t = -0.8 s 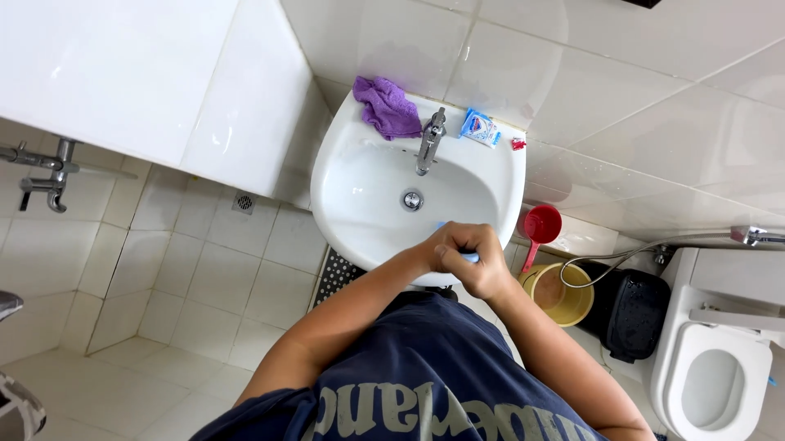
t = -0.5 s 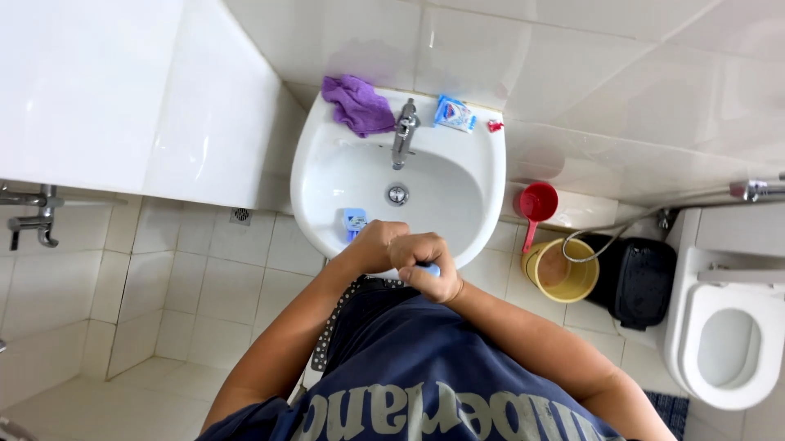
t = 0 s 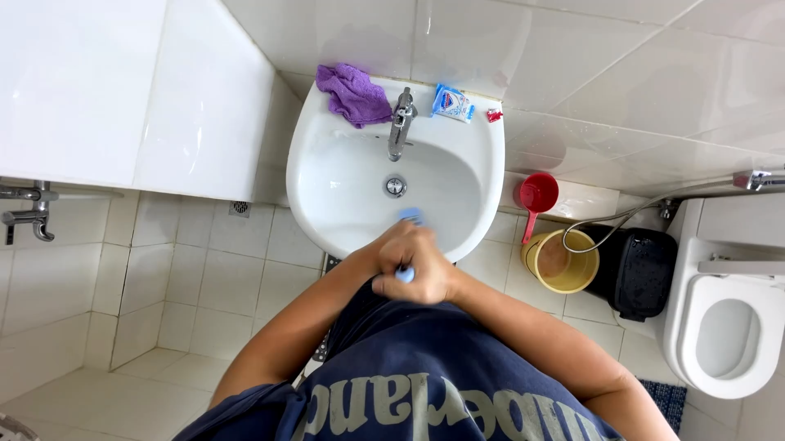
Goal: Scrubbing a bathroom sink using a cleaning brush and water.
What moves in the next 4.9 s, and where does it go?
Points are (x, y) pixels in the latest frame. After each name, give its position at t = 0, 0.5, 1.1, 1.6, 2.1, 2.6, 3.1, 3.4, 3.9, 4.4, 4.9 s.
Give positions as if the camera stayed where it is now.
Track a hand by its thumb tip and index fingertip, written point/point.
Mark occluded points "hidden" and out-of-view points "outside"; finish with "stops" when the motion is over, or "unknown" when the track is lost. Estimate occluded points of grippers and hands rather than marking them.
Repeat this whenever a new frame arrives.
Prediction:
light blue long-handled cleaning brush: (407, 244) (428, 227) (422, 237) (423, 232) (451, 221) (451, 228) (449, 238) (505, 218) (540, 196) (540, 213) (544, 238)
left hand: (437, 248)/(437, 239) (449, 239)/(450, 225) (441, 250)/(442, 242) (443, 235)/(434, 227) (477, 236)/(472, 226) (481, 239)/(473, 231) (468, 258)/(468, 242) (525, 227)/(521, 223) (579, 223)/(543, 215) (577, 227)/(546, 225) (589, 259)/(552, 248)
right hand: (380, 284)/(402, 279) (430, 228)/(430, 242) (411, 252)/(412, 259) (397, 240)/(410, 244) (441, 227)/(444, 234) (440, 232)/(452, 243) (454, 283)/(460, 269) (540, 254)/(540, 251) (585, 278)/(580, 267) (586, 294)/(583, 293) (596, 323)/(596, 317)

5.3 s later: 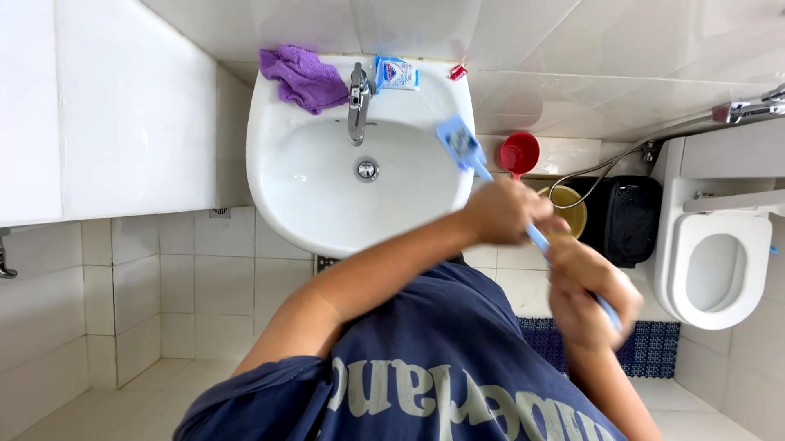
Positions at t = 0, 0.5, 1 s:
light blue long-handled cleaning brush: (515, 211) (477, 215) (423, 236)
left hand: (562, 231)/(528, 221) (514, 227)/(503, 218) (456, 249)/(449, 242)
right hand: (574, 295)/(569, 289) (566, 225)/(548, 226) (498, 234)/(486, 230)

